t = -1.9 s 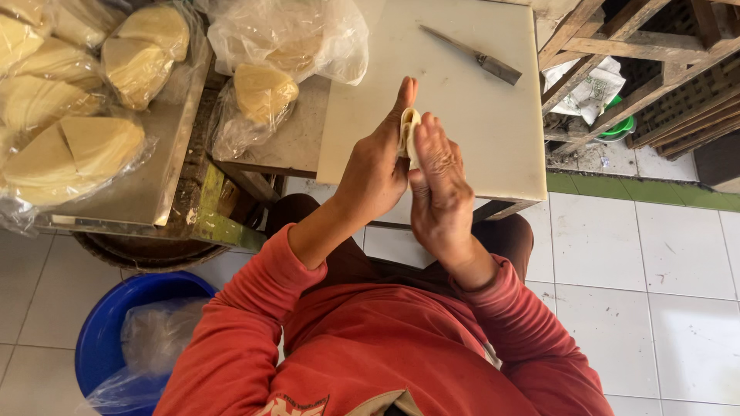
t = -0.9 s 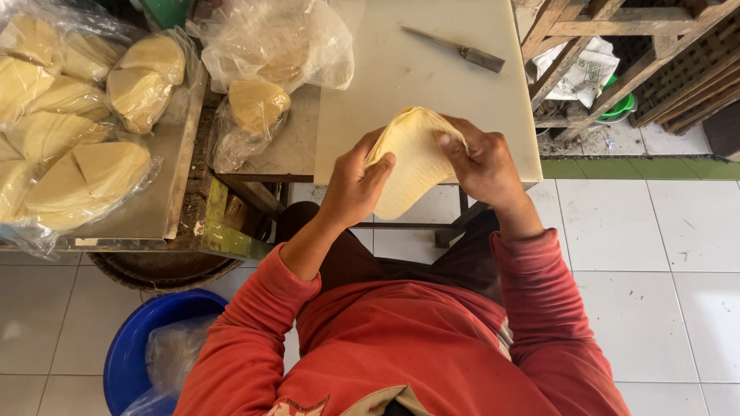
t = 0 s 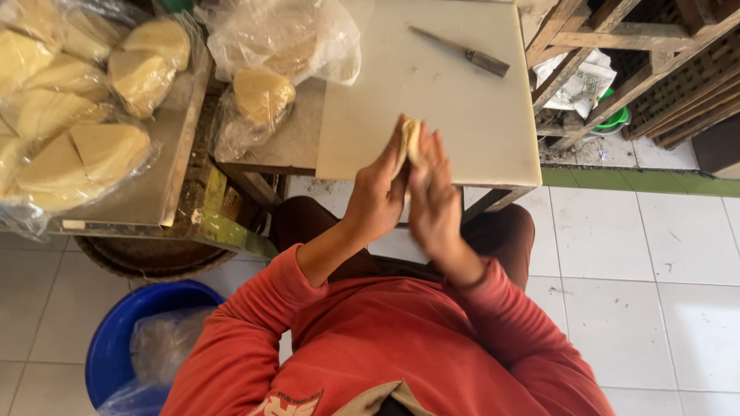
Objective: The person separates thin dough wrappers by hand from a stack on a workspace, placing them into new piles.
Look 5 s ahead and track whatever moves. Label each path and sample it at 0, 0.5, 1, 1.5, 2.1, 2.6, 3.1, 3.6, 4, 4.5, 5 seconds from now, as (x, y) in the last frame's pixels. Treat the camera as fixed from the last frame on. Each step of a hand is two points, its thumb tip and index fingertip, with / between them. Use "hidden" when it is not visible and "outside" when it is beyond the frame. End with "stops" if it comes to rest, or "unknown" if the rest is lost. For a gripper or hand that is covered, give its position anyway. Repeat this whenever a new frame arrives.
stack of round dough wrappers: (409, 143) (409, 170) (400, 158) (397, 159) (405, 167) (389, 156) (406, 168) (388, 159) (401, 159) (387, 154) (396, 168)
left hand: (410, 166)/(398, 116) (400, 166)/(399, 139) (396, 174)/(392, 129) (408, 171)/(391, 124) (395, 164)/(399, 136) (387, 171)/(381, 119) (399, 171)/(401, 136) (392, 154)/(384, 113) (390, 169)/(392, 120) (389, 169)/(381, 119) (388, 157)/(384, 136)
right hand: (414, 160)/(422, 122) (434, 155)/(437, 131) (403, 157)/(415, 124) (452, 170)/(421, 128) (420, 144)/(423, 120) (396, 159)/(404, 120) (426, 123)/(417, 99) (397, 155)/(406, 118) (412, 151)/(419, 121) (390, 149)/(397, 115) (408, 147)/(411, 121)

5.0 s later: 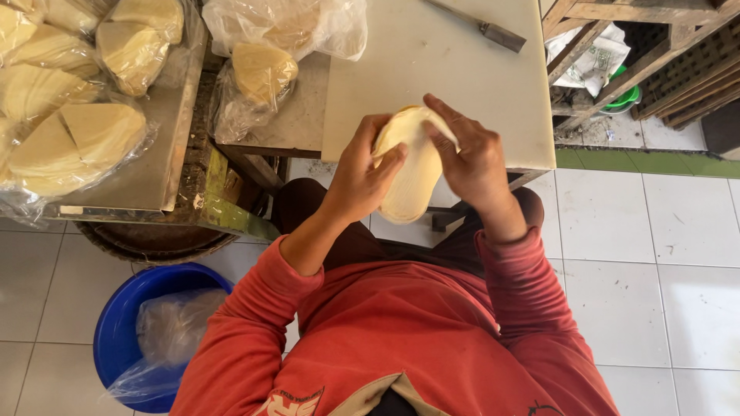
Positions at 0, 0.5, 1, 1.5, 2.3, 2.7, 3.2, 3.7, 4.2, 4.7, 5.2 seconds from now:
stack of round dough wrappers: (412, 159) (406, 147) (412, 157) (401, 146) (414, 159) (410, 163) (422, 177) (418, 154) (424, 151) (409, 153) (429, 145)
left hand: (404, 147)/(399, 123) (404, 158)/(404, 110) (400, 153)/(407, 121) (407, 137)/(401, 90) (404, 158)/(409, 120) (409, 146)/(405, 94) (419, 170)/(424, 128) (410, 137)/(407, 102) (412, 162)/(421, 110) (387, 135)/(382, 94) (428, 151)/(429, 112)
right hand: (426, 136)/(430, 108) (412, 137)/(421, 99) (436, 119)/(426, 90) (419, 142)/(432, 105) (440, 116)/(423, 88) (415, 140)/(427, 99) (443, 117)/(448, 81) (439, 130)/(449, 95) (441, 122)/(450, 94) (445, 136)/(447, 100) (447, 129)/(458, 93)

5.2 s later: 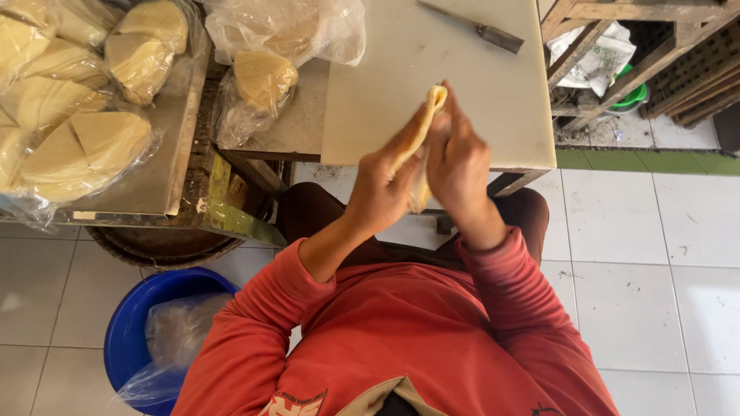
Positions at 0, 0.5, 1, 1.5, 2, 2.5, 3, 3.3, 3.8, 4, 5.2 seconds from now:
stack of round dough wrappers: (422, 141) (418, 139) (411, 103) (414, 104) (418, 105) (415, 113) (402, 110) (386, 105) (400, 104) (406, 110) (389, 118)
left hand: (421, 147)/(421, 107) (386, 122)/(395, 101) (373, 84)/(377, 77) (371, 85)/(385, 89) (373, 85)/(384, 85) (382, 95)/(370, 74) (382, 97)/(379, 78) (379, 96)/(374, 69) (385, 99)/(385, 70) (383, 97)/(382, 71) (377, 100)/(377, 68)
right hand: (440, 125)/(451, 88) (452, 104)/(439, 95) (442, 93)/(441, 91) (438, 154)/(436, 134) (443, 133)/(445, 126) (446, 102)/(460, 83) (419, 83)/(422, 69) (381, 104)/(365, 73) (410, 65)/(415, 42) (405, 79)/(414, 52) (404, 98)/(376, 65)

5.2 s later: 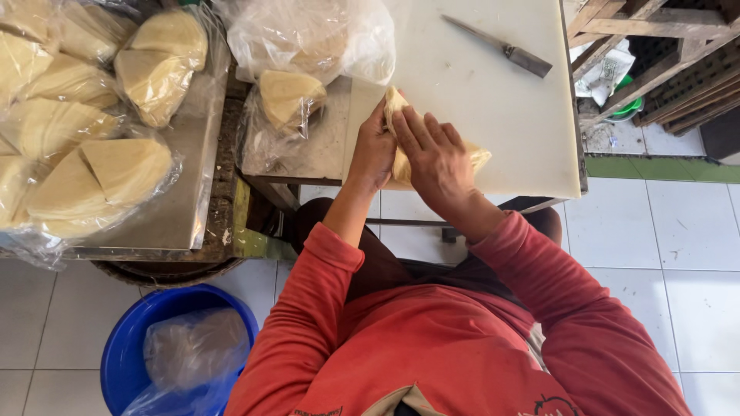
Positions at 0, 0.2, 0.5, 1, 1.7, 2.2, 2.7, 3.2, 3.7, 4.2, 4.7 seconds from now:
stack of round dough wrappers: (416, 139) (415, 132) (420, 131) (440, 135) (447, 136) (454, 123) (439, 108) (447, 107) (447, 109) (432, 122) (429, 127)
left hand: (403, 120)/(403, 86) (403, 118)/(405, 87) (402, 121)/(406, 93) (419, 114)/(418, 99) (446, 131)/(442, 100) (416, 117)/(417, 91) (408, 130)/(399, 96) (414, 140)/(413, 102) (412, 126)/(397, 101) (380, 109)/(386, 97) (372, 153)/(366, 140)
right hand: (433, 119)/(406, 88) (432, 115)/(423, 77) (437, 103)/(433, 66) (455, 96)/(452, 85) (459, 114)/(468, 86) (466, 76)/(461, 62) (426, 106)/(415, 114) (428, 116)/(422, 117) (429, 116)/(420, 117) (453, 151)/(453, 135) (431, 180)/(435, 168)

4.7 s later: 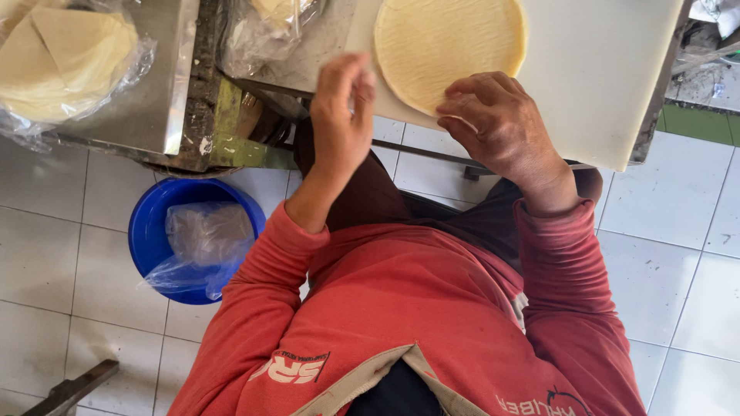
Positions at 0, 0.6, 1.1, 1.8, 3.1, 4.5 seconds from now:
stack of round dough wrappers: (451, 49) (442, 35) (447, 27) (444, 23) (450, 26) (448, 31)
left hand: (372, 72)/(368, 52) (392, 78)/(401, 88) (395, 81)/(394, 81) (407, 86)/(390, 66) (405, 73)/(401, 73) (401, 77)/(399, 76)
right hand: (439, 123)/(446, 109) (442, 102)/(447, 97) (443, 98)/(449, 94) (417, 89)/(425, 67) (420, 77)/(428, 61) (416, 101)/(423, 71)

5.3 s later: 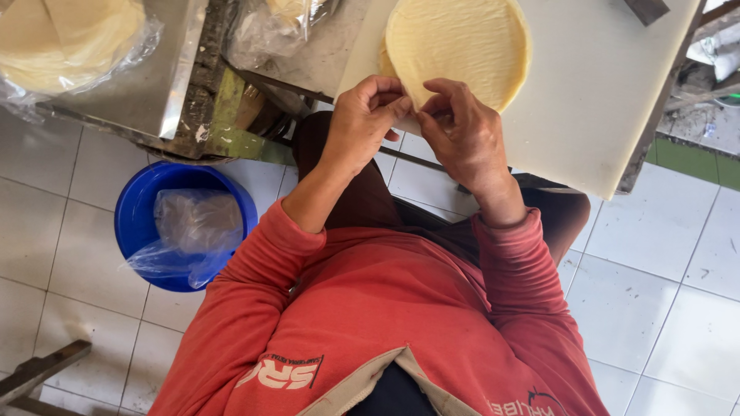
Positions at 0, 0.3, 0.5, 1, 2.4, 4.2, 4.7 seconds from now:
stack of round dough wrappers: (456, 51) (450, 51) (450, 51) (450, 55) (444, 48) (445, 75) (451, 54)
left hand: (408, 99)/(407, 87) (408, 100)/(401, 88) (408, 101)/(399, 87) (407, 90)/(397, 80) (407, 92)/(390, 79) (399, 58)/(393, 66) (398, 57)/(396, 68)
right hand: (421, 114)/(431, 86) (425, 108)/(438, 84) (428, 105)/(441, 79) (430, 101)/(440, 78) (433, 91)/(436, 78) outside unknown

